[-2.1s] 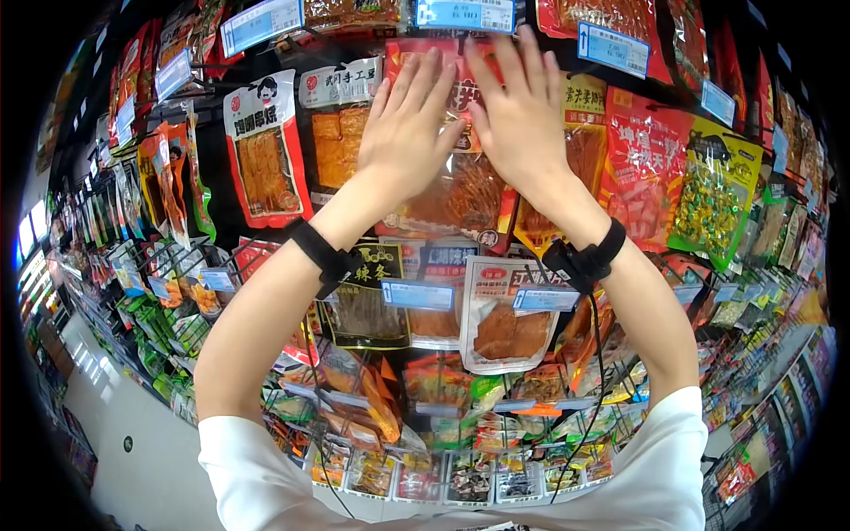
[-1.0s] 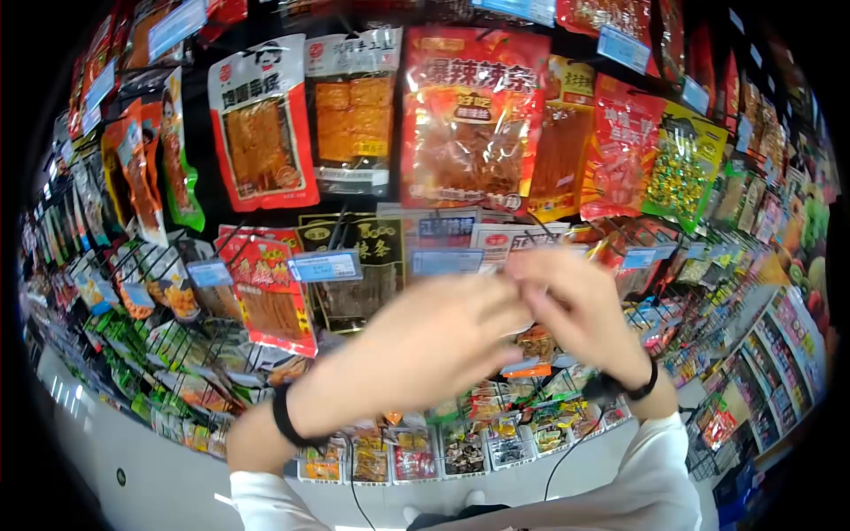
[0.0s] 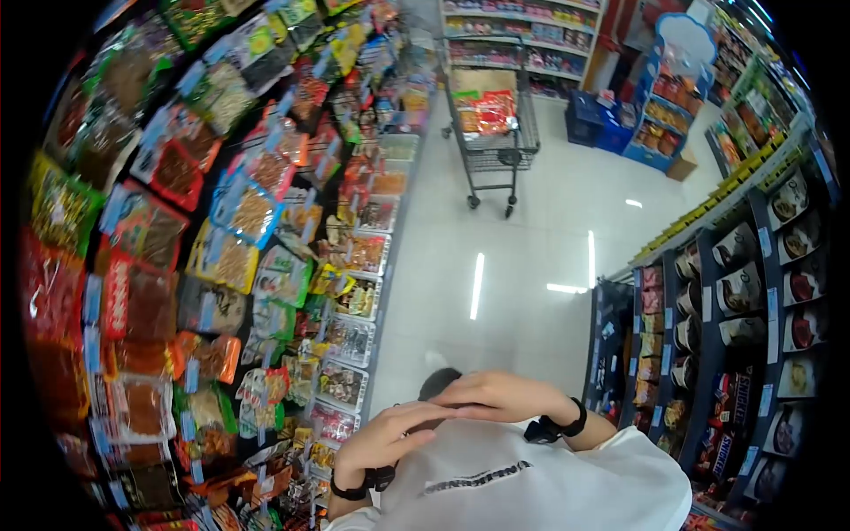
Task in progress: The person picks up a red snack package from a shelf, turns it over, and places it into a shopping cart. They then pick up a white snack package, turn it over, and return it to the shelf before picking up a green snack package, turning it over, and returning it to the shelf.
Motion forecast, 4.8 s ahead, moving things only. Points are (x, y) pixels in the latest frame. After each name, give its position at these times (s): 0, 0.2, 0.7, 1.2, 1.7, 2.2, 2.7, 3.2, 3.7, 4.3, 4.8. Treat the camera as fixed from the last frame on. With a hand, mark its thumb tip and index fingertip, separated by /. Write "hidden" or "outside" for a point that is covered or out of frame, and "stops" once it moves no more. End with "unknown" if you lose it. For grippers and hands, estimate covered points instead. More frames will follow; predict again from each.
red snack package with flame pattern: (494, 112) (494, 112) (494, 112) (494, 112) (494, 112) (494, 112) (486, 112) (488, 116) (491, 120) (495, 87) (531, 67)
left hand: (436, 437)/(453, 411) (449, 347)/(463, 331) (524, 190)/(537, 190) (549, 107)/(554, 109) (512, 58)/(515, 58) (475, 61)/(475, 64) (474, 91)/(473, 93) (484, 103)/(484, 105) (475, 130)/(490, 139) (488, 93)/(491, 98) (521, 76)/(519, 77)
right hand: (458, 415)/(439, 402) (474, 335)/(458, 319) (552, 198)/(545, 187) (594, 111)/(586, 104) (545, 68)/(535, 67) (507, 59)/(505, 63) (498, 105)/(498, 106) (495, 109)/(499, 108) (504, 117)/(503, 117) (515, 80)/(516, 78) (559, 73)/(557, 68)

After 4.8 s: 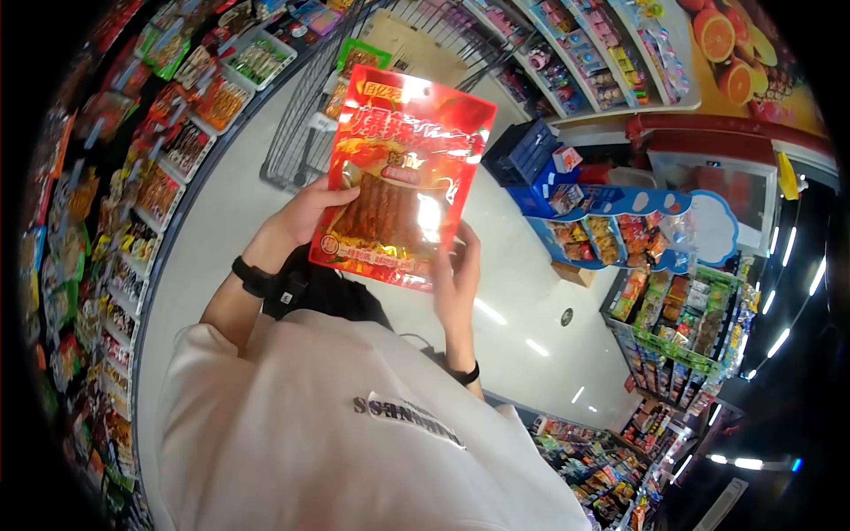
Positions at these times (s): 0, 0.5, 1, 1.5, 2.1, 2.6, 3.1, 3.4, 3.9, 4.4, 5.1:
red snack package with flame pattern: (402, 179) (315, 286) (138, 422) (136, 465) (104, 463) (113, 486) hidden hidden hidden hidden hidden
left hand: (356, 192)/(370, 170) (265, 363)/(275, 323) (151, 486)/(145, 465) (156, 506)/(150, 492) (115, 495)/(112, 489) (125, 510)/(122, 504) unknown
right hand: (438, 248)/(454, 224) (373, 343)/(368, 316) (190, 463)/(174, 446) (150, 486)/(148, 477) (104, 470)/(102, 466) unknown

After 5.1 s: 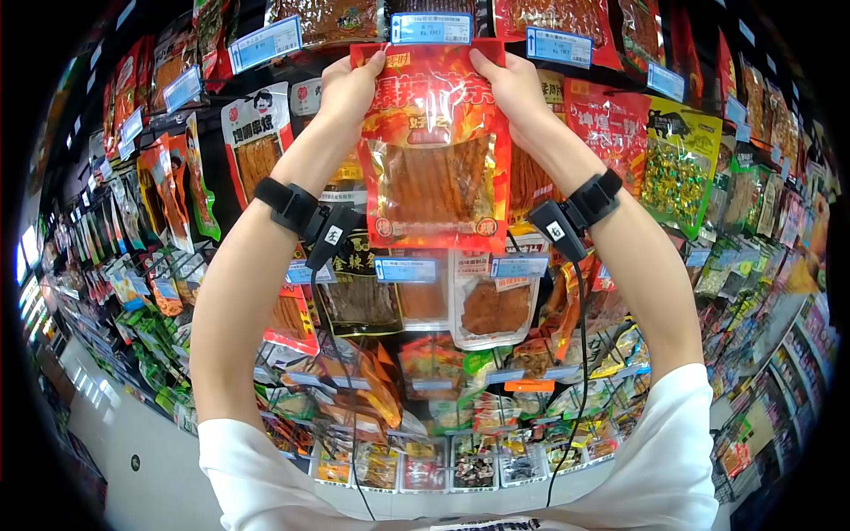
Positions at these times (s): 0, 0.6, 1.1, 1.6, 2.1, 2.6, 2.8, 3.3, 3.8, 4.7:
red snack package with flame pattern: (433, 146) (436, 146) (438, 146) (431, 146) (442, 188) hidden hidden hidden hidden hidden
left hand: (382, 53)/(388, 62) (388, 67)/(368, 59) (427, 121)/(408, 71) (406, 173)/(404, 136) (426, 491)/(442, 472) outside outside outside outside outside
right hand: (470, 52)/(461, 57) (473, 67)/(487, 62) (435, 126)/(438, 80) (441, 171)/(441, 132) (451, 478)/(443, 464) outside outside outside unknown

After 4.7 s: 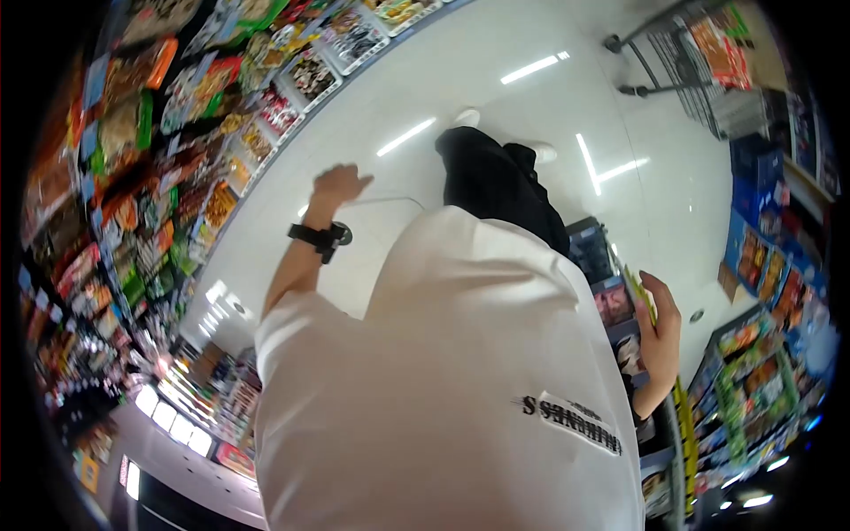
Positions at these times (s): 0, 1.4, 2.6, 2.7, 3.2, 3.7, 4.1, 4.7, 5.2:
left hand: (373, 177)/(353, 175) (469, 111)/(469, 115) (632, 140)/(597, 151) (637, 138)/(603, 148) (634, 116)/(605, 129) (641, 124)/(612, 139) (639, 131)/(614, 148) (653, 154)/(631, 171) (678, 190)/(667, 208)
right hand: (643, 301)/(645, 277) (776, 191)/(776, 173) (797, 229)/(798, 219) (800, 227)/(801, 217) (804, 210)/(804, 199) (809, 193)/(807, 183) (810, 191)/(809, 180) (808, 188)/(806, 176) (806, 185)/(802, 171)

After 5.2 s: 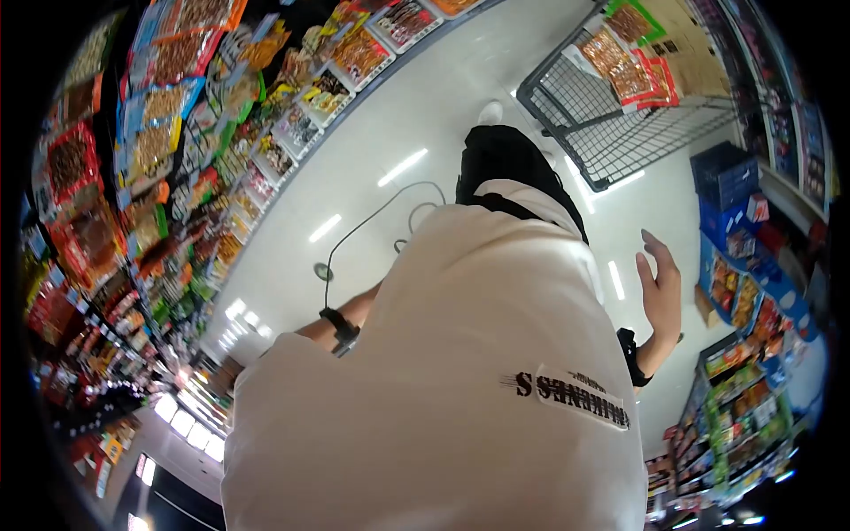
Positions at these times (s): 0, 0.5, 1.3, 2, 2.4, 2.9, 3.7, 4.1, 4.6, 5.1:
left hand: (412, 291)/(417, 300) (420, 232)/(428, 246) (424, 259)/(439, 254) (430, 218)/(446, 201) (419, 200)/(428, 213) (394, 221)/(407, 219) (432, 216)/(433, 208) (501, 96)/(496, 101) (585, 78)/(583, 76) (580, 76)/(576, 78)
right hand: (642, 256)/(646, 233) (639, 228)/(640, 204) (626, 198)/(626, 172) (626, 222)/(630, 200) (615, 215)/(621, 192) (592, 210)/(601, 186) (654, 267)/(661, 249) (692, 258)/(696, 243) (645, 162)/(640, 156) (592, 105)/(585, 106)

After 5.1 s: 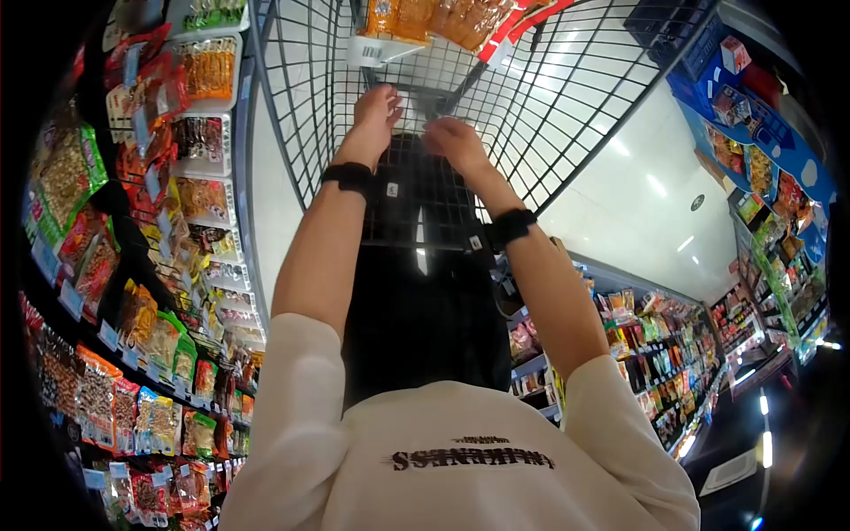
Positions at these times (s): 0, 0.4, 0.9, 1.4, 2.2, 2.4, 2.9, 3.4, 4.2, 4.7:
white and clear package of orange dried tofu: (394, 19) (394, 19) (397, 26) (410, 89) (451, 511) outside (331, 507) (312, 490) (287, 493) (316, 509)
left hand: (387, 85)/(388, 85) (371, 66)/(373, 69) (384, 54)/(388, 58) (404, 79)/(410, 86) outside outside/(357, 521) (338, 506)/(330, 495) (323, 493)/(316, 485) (296, 483)/(290, 476) (325, 504)/(313, 497)
right hand: (427, 127)/(422, 129) (427, 114)/(421, 117) (434, 111)/(426, 113) (479, 181)/(476, 171) (464, 486)/(463, 476) (418, 513)/(409, 503) (330, 502)/(320, 495) (319, 488)/(307, 482) (289, 486)/(282, 478) (319, 496)/(305, 503)

